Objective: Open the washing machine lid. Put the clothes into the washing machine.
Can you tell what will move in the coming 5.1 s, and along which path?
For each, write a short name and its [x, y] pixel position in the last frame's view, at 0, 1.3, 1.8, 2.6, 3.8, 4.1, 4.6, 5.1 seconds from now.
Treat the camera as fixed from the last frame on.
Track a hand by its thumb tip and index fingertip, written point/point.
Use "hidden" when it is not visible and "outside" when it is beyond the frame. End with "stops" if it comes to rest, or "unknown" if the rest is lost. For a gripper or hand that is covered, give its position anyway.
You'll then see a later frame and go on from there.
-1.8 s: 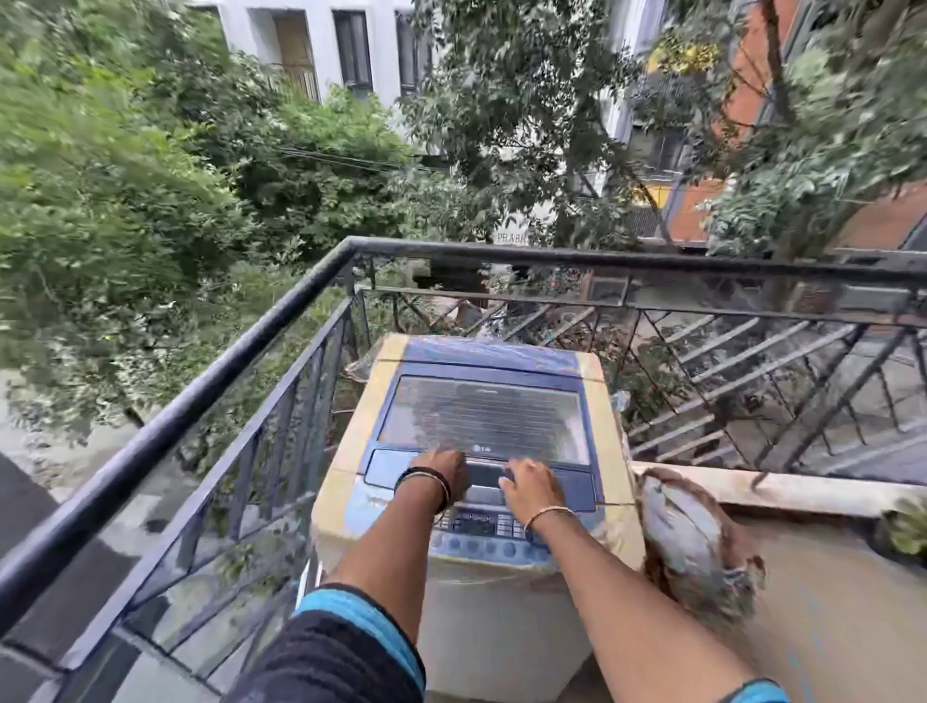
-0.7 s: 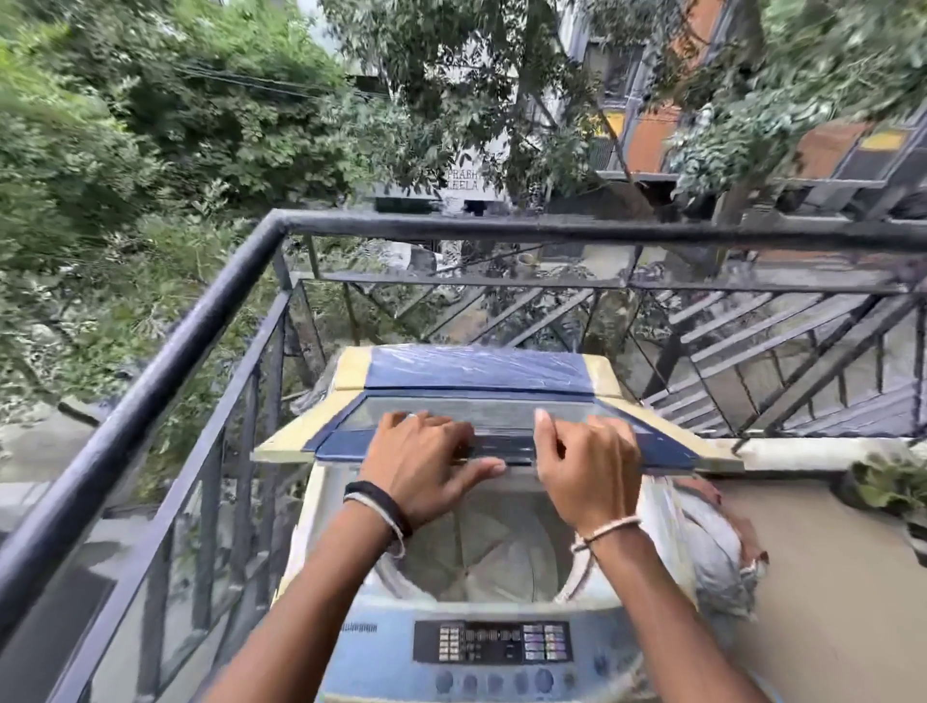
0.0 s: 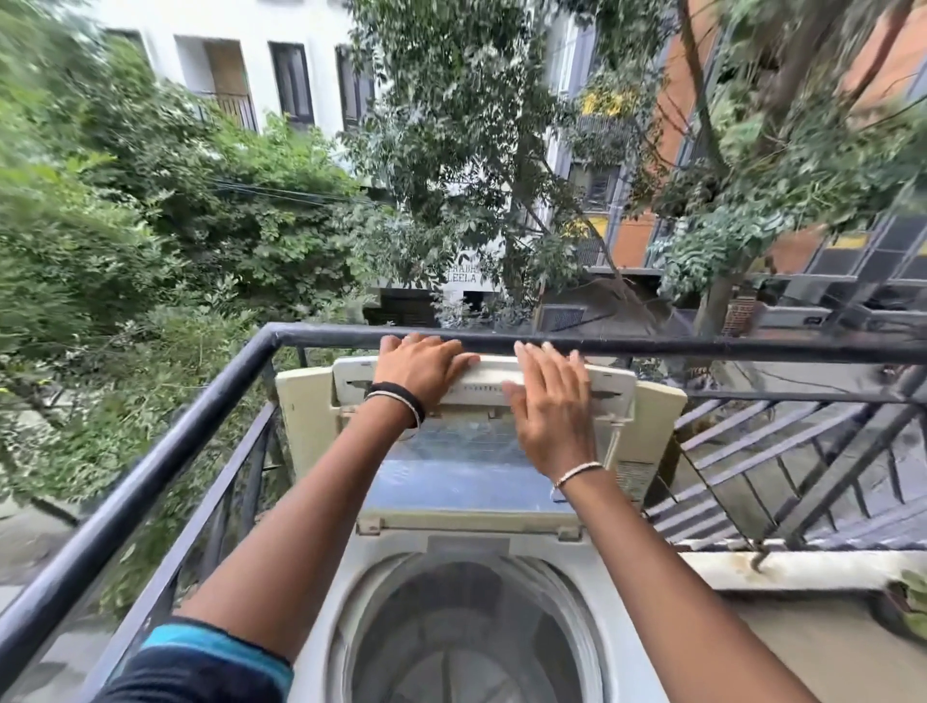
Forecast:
washing machine lid: [475, 442] [474, 462] [488, 456] stops
orange and grey cloth: [754, 702] [754, 702] [754, 702] [754, 702] [732, 645] [796, 649] outside outside
left hand: [476, 354]/[458, 358] [427, 479]/[420, 405] [578, 640]/[574, 597] outside [741, 642]/[694, 597] [801, 651]/[748, 613] [926, 631]/outside outside
right hand: [512, 381]/[523, 351] [540, 447]/[565, 396] [678, 650]/[674, 602] outside [774, 630]/[775, 630] [863, 629]/[836, 622] outside outside/[899, 640]

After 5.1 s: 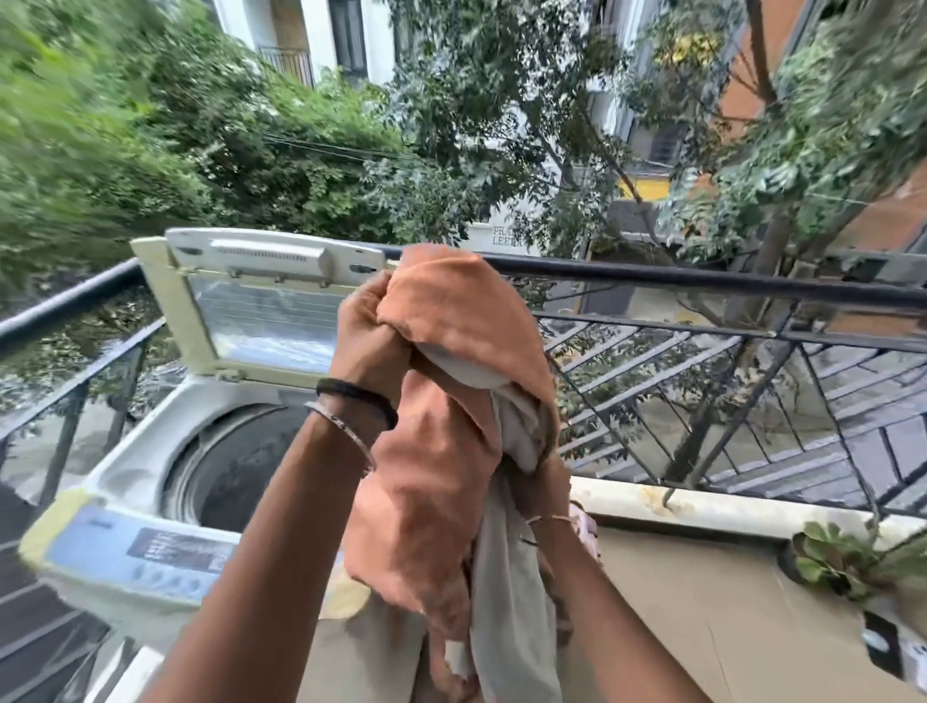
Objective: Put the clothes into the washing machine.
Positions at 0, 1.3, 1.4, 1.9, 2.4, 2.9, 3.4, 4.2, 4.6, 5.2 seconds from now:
orange and grey cloth: [456, 435] [335, 460] [351, 475] [388, 501] [384, 500] [362, 425] [296, 418] [355, 514] [340, 475] [287, 501]
left hand: [429, 304]/[434, 290] [232, 451]/[239, 420] [250, 441]/[253, 420] [377, 506]/[384, 425] [386, 517]/[383, 440] [339, 428]/[326, 359] [219, 412]/[239, 366] [320, 458]/[337, 448] [320, 470]/[347, 415] [233, 459]/[245, 422]
right hand: [506, 455]/[516, 447] [280, 459]/[293, 455] [288, 455]/[296, 445] [436, 577]/[474, 502] [445, 491]/[445, 495] [355, 383]/[355, 352] [258, 393]/[258, 361] [399, 562]/[396, 535] [358, 415]/[354, 400] [297, 464]/[314, 449]

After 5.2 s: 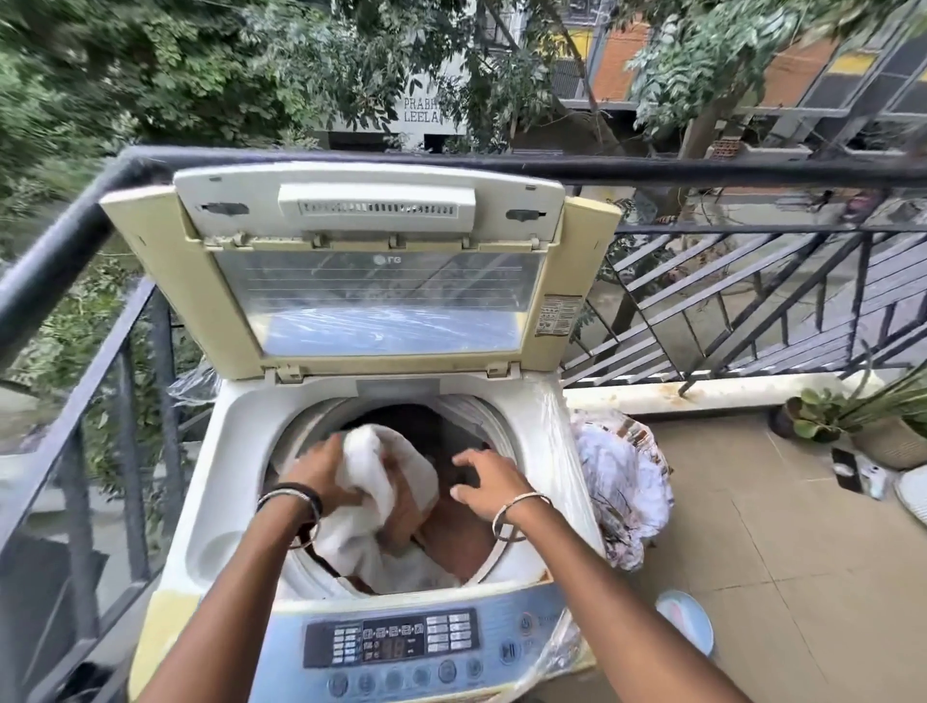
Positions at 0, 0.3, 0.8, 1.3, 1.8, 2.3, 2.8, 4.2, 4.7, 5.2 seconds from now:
white sheet with brown stripes: [623, 486] [623, 486] [623, 486] [623, 486] [612, 458] [601, 461] [633, 445] [812, 332] [876, 262] [814, 218]
left hand: [366, 499]/[347, 442] [416, 467]/[412, 455] [607, 448]/[614, 448] [642, 437]/[644, 431] [595, 448]/[587, 440] [581, 459]/[574, 452] [630, 450]/[621, 448] [926, 71]/outside [726, 258]/[722, 220] [741, 308]/[685, 263]
right hand: [455, 488]/[456, 460] [470, 489]/[462, 476] [647, 459]/[637, 451] [704, 481]/[697, 474] [615, 469]/[620, 443] [603, 450]/[606, 444] [666, 441]/[658, 445] [713, 336]/[715, 339] outside outside

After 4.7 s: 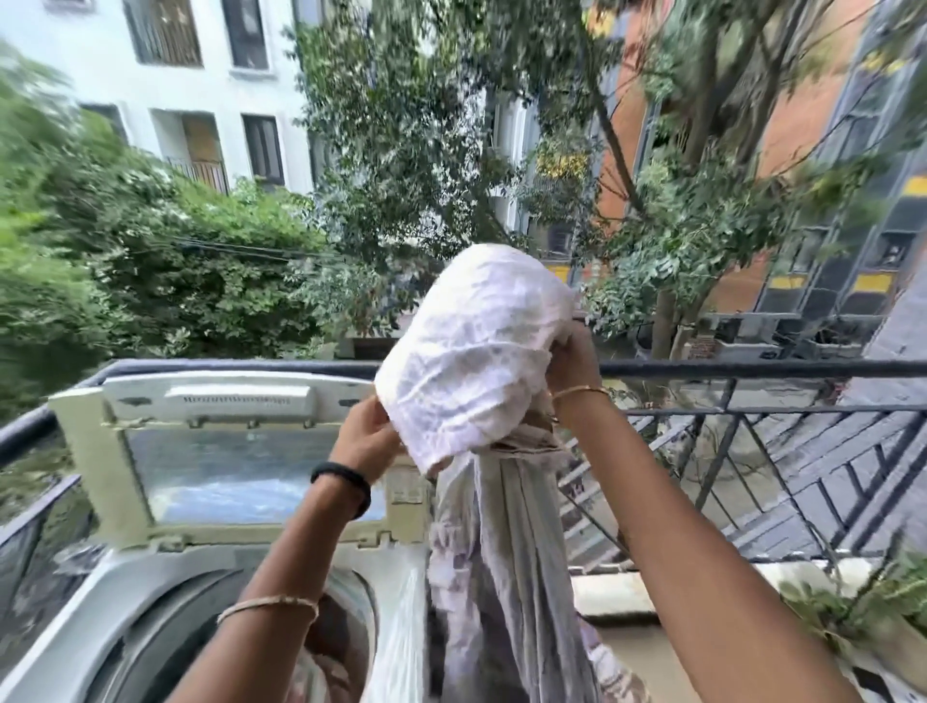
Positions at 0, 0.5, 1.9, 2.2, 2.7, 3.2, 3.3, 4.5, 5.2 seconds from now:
white sheet with brown stripes: [485, 428] [388, 388] outside outside outside [363, 639] [352, 620] [348, 544] [213, 620]
left hand: [431, 428]/[428, 403] [407, 460]/[389, 431] outside/[147, 675] [244, 643]/[249, 629] [308, 666]/[317, 657] [323, 635]/[331, 538] [318, 603]/[321, 523] [220, 534]/[231, 512] [99, 631]/[105, 614]
right hand: [534, 331]/[532, 331] [402, 245]/[395, 229] [322, 648]/[320, 645] [433, 627]/[423, 602] outside [377, 559]/[371, 529] [345, 548]/[339, 518] [446, 497]/[436, 484] [224, 487]/[211, 478]

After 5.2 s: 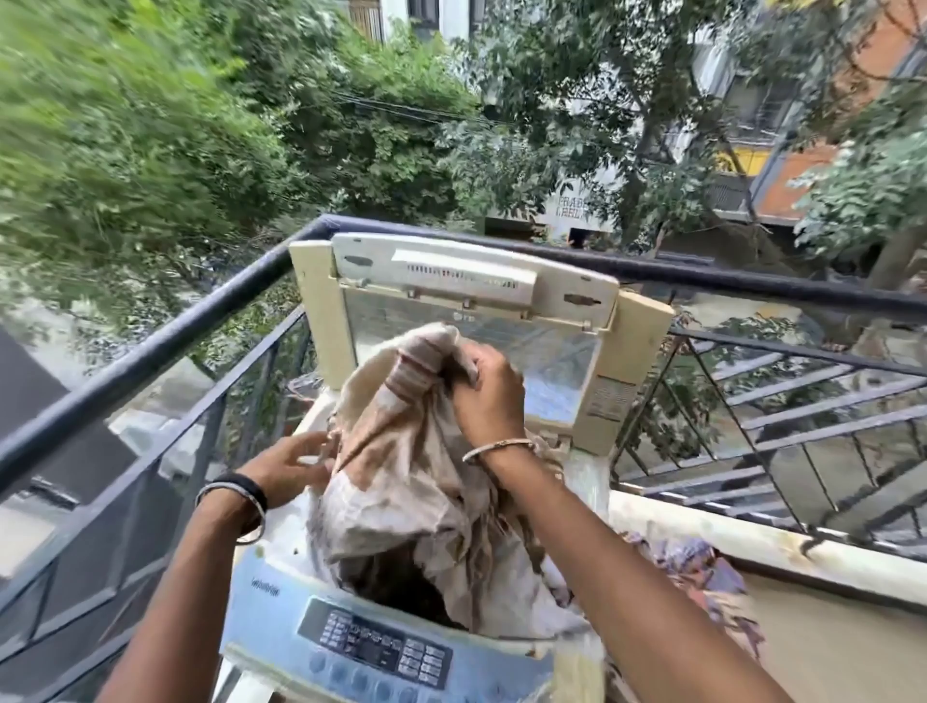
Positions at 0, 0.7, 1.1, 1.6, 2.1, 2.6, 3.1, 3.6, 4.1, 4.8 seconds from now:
white sheet with brown stripes: [420, 478] [431, 450] [420, 531] [438, 548] stops
purple, beige and orange patterned sheet: [702, 587] [702, 587] [702, 587] [702, 587] [702, 587] [702, 587] [702, 587] [688, 549] [684, 548] [828, 565]
left hand: [348, 470]/[345, 453] [388, 394]/[391, 382] [386, 461]/[381, 454] [434, 488]/[436, 483] [607, 543]/[611, 545] [756, 604]/[763, 606] [706, 576]/[698, 574] [649, 571]/[645, 574] [635, 585]/[624, 587] [735, 591]/[712, 587]
right hand: [456, 370]/[443, 358] [436, 261]/[451, 292] [476, 497]/[473, 488] [499, 504]/[497, 502] [694, 578]/[682, 569] [882, 688]/[865, 670] [797, 646]/[790, 648] [685, 614]/[672, 596] [667, 601]/[665, 599] [791, 565]/[814, 566]

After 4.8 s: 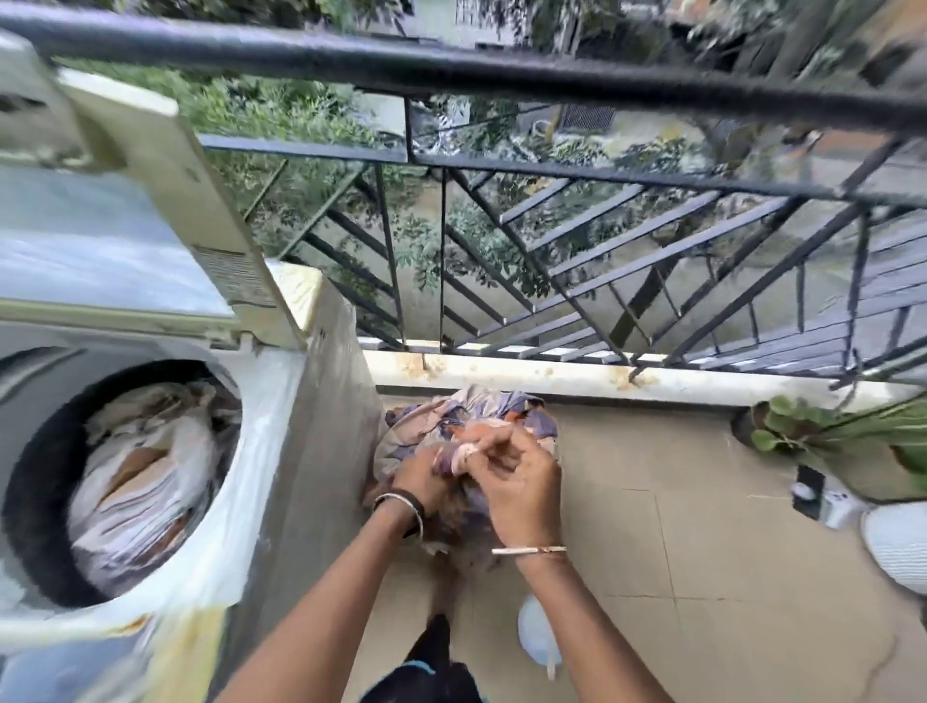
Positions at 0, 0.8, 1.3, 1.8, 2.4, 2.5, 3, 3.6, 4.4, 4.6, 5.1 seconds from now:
purple, beige and orange patterned sheet: [463, 464] [258, 490] outside outside [83, 526] [87, 527] [216, 496] [229, 501] outside outside outside

